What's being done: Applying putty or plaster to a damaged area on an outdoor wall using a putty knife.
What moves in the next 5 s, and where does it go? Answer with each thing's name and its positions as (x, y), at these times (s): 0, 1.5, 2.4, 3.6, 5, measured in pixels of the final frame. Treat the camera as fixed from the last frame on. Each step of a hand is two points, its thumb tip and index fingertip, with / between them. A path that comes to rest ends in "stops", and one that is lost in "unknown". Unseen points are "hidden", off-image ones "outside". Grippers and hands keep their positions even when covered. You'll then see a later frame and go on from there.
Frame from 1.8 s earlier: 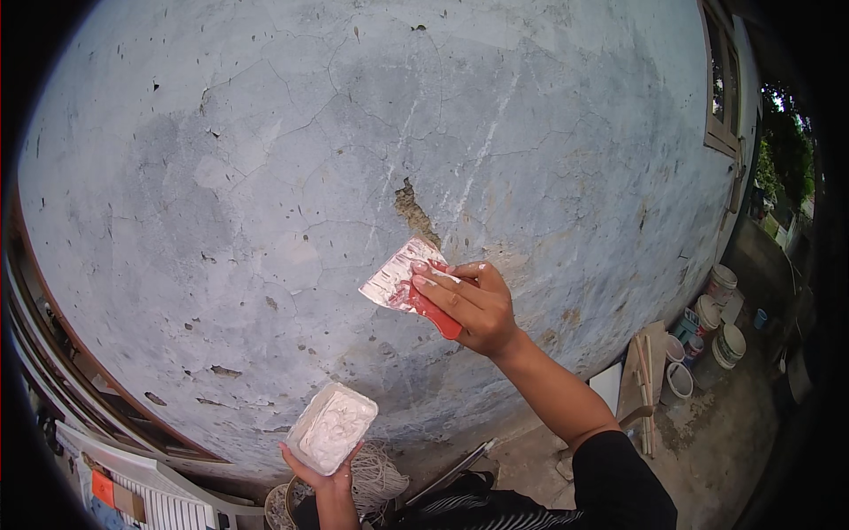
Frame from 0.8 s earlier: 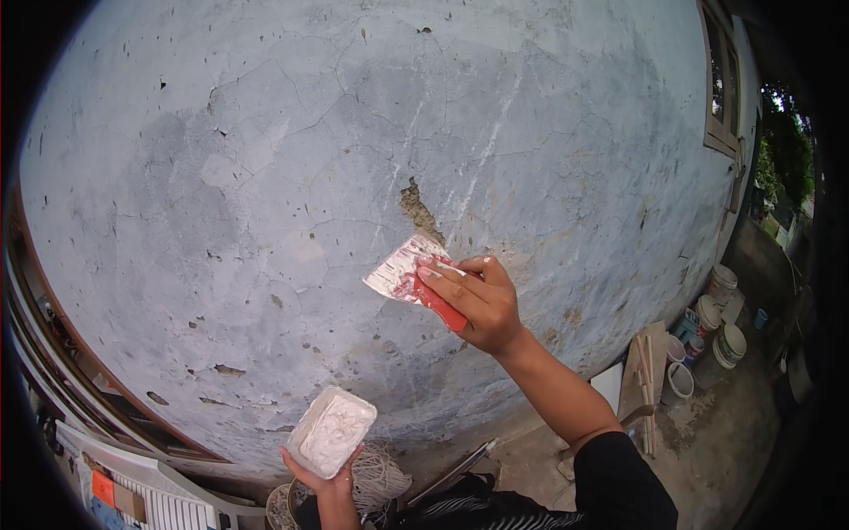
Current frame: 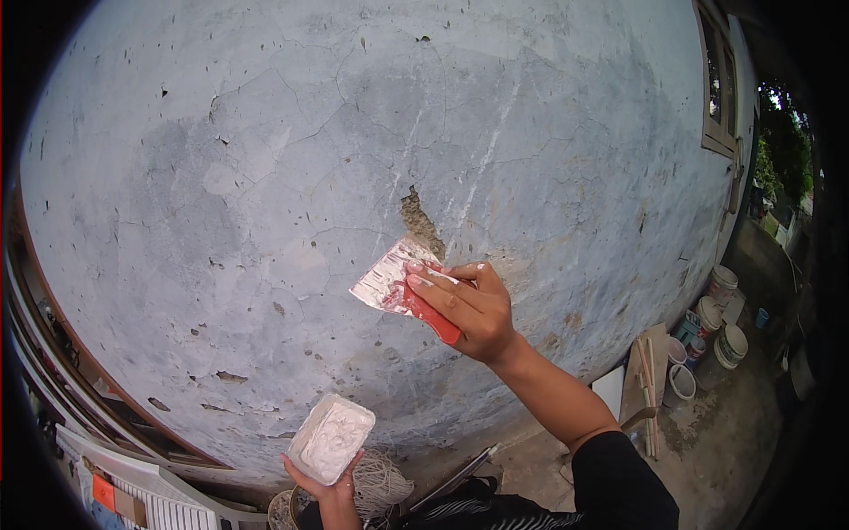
red putty knife: (403, 285) (386, 271) (381, 254) (446, 149) (475, 177)
rectangular plastic tub of white putty: (330, 439) (317, 441) (315, 441) (322, 439) (310, 442)
left hand: (278, 455)/(307, 427) (266, 460)/(292, 434) (267, 460)/(292, 433) (269, 458)/(297, 429) (262, 462)/(286, 434)
right hand: (418, 303)/(415, 282) (405, 291)/(396, 266) (404, 270)/(395, 243) (467, 166)/(460, 152) (481, 197)/(481, 187)

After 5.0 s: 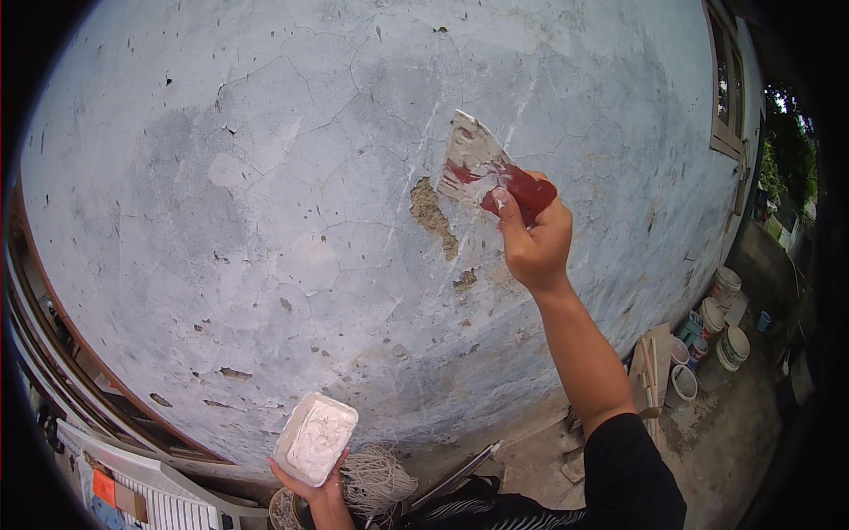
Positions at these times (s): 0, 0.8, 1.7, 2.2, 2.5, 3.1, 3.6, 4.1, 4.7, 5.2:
red putty knife: (490, 172) (489, 190) (483, 201) (486, 199) (490, 196) (477, 202) (449, 200) (487, 212) (483, 208) (477, 219)
rectangular plastic tub of white putty: (314, 439) (317, 438) (320, 437) (322, 438) (323, 438) (326, 440) (318, 439) (318, 442) (347, 467) (369, 499)
right hand: (496, 193)/(496, 183) (500, 210)/(500, 202) (496, 225)/(499, 211) (498, 222)/(501, 211) (494, 223)/(497, 211) (485, 224)/(485, 212) (468, 224)/(467, 211) (496, 233)/(496, 222) (495, 235)/(495, 222) (485, 243)/(486, 230)

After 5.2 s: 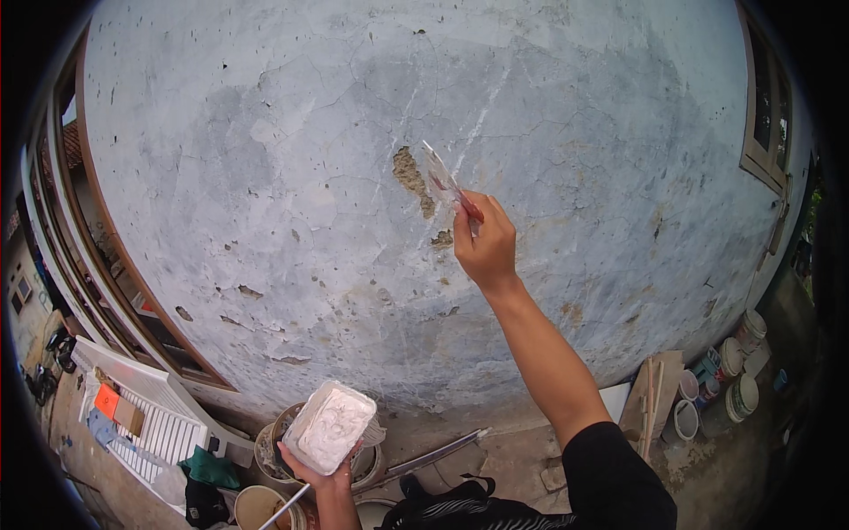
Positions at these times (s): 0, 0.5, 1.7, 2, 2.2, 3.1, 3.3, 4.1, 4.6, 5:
red putty knife: (448, 185) (463, 205) (477, 395) (461, 403) (458, 390) (467, 224) (418, 200) (407, 230) (397, 208) (399, 230)
rectangular plastic tub of white putty: (329, 427) (340, 433) (435, 426) (425, 428) (420, 419) (375, 365) (364, 366) (339, 368) stops
left hand: (275, 443)/(306, 413) (284, 449)/(316, 416) (376, 423)/(415, 401) (369, 422)/(407, 402) (365, 413)/(403, 394) (317, 358)/(361, 346) (306, 360)/(351, 348) (286, 363)/(327, 350) (283, 365)/(323, 353) (280, 366)/(319, 354)
right hand: (454, 207)/(455, 196) (470, 231)/(471, 221) (492, 405)/(488, 395) (471, 409)/(467, 402) (471, 392)/(467, 382) (473, 249)/(474, 227) (433, 228)/(420, 202) (417, 256)/(406, 234) (410, 232)/(396, 211) (407, 254)/(397, 233)

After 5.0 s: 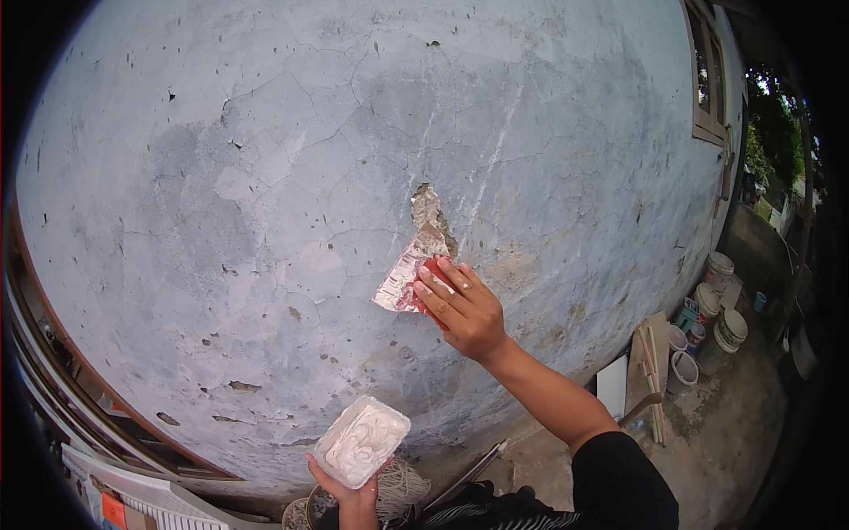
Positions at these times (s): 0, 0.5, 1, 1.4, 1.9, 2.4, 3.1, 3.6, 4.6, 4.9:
red putty knife: (417, 280) (433, 308) (494, 210) (478, 197) (517, 211) (513, 203) (425, 262) (433, 315) (430, 409) (428, 417)
rectangular plastic tub of white putty: (361, 441) (361, 444) (362, 443) (358, 444) (363, 442) (367, 443) (368, 437) (373, 440) (394, 439) (394, 442)
left hand: (303, 456)/(338, 429) (304, 458)/(338, 430) (303, 459)/(337, 431) (301, 460)/(334, 432) (304, 457)/(339, 429) (306, 455)/(341, 428) (307, 449)/(343, 421) (311, 452)/(348, 424) (330, 447)/(368, 423) (334, 446)/(371, 423)
right hand: (430, 304)/(416, 284) (445, 333)/(434, 317) (507, 227)/(499, 209) (491, 206)/(488, 190) (530, 218)/(530, 203) (519, 238)/(513, 201) (420, 294)/(408, 262) (456, 338)/(447, 319) (442, 415)/(440, 406) (438, 420)/(437, 413)

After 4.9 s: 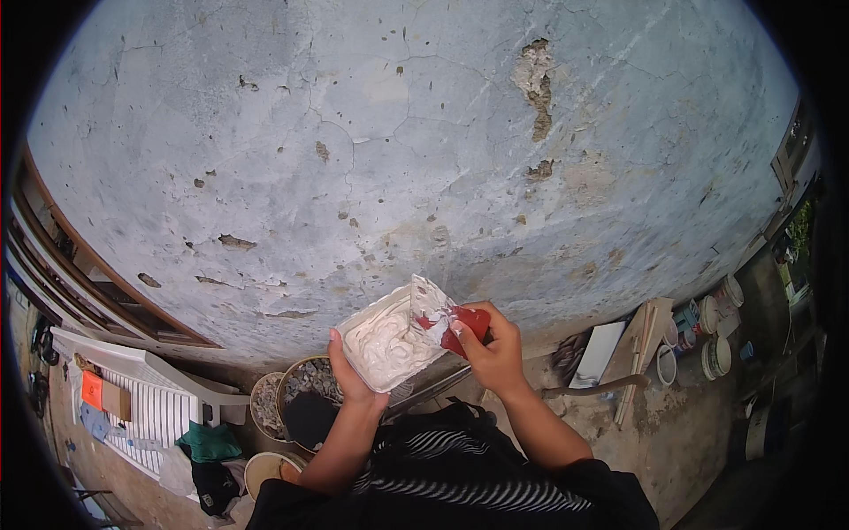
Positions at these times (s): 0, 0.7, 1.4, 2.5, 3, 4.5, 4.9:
red putty knife: (443, 318) (457, 298) (611, 126) (525, 112) (525, 117) (519, 175) (569, 83)
rectangular plastic tub of white putty: (394, 337) (399, 337) (390, 331) (378, 329) (373, 329) stops
left hand: (327, 329)/(374, 308) (329, 329)/(377, 310) (318, 328)/(371, 304) (308, 329)/(359, 305) (305, 331)/(354, 307) (297, 338)/(345, 312) (300, 338)/(349, 313)
right hand: (454, 324)/(455, 316) (478, 297)/(474, 286) (613, 158)/(626, 153) (529, 156)/(515, 123) (530, 158)/(511, 130) (527, 209)/(516, 183) (596, 96)/(589, 87)

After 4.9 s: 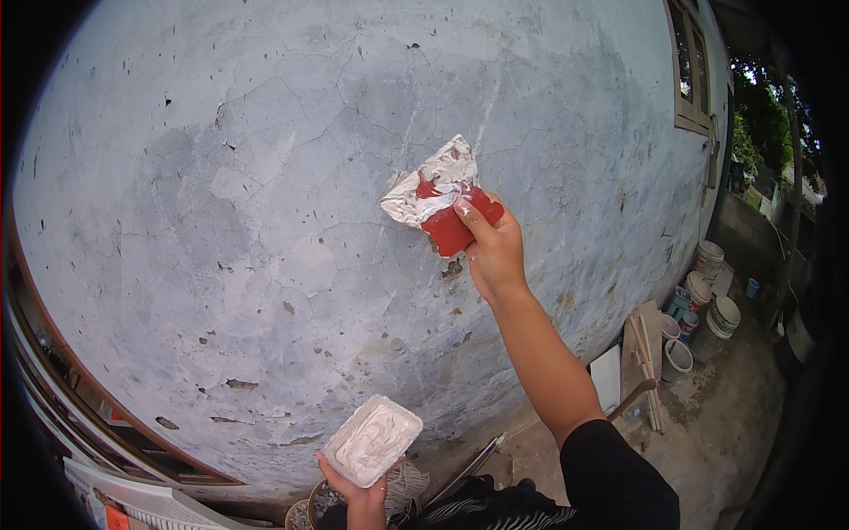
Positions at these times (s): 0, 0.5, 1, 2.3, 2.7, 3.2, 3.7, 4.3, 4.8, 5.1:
red putty knife: (443, 197) (456, 239) (494, 226) (458, 216) (470, 247) (479, 348) (431, 411) (447, 410) (439, 413) (437, 405)
rectangular plastic tub of white putty: (373, 440) (370, 442) (370, 443) (377, 439) (370, 444) (387, 435) (404, 439) stops
left hand: (313, 454)/(350, 427) (311, 456)/(346, 429) (312, 455)/(349, 429) (318, 450)/(354, 425) (313, 457)/(347, 432) (321, 446)/(358, 421) (340, 444)/(379, 423) stops
right hand: (465, 198)/(461, 191) (469, 239)/(469, 242) (499, 241)/(498, 231) (472, 235)/(468, 226) (482, 248)/(478, 245) (490, 353)/(489, 351) (448, 418)/(444, 411) (456, 408)/(453, 408) stops

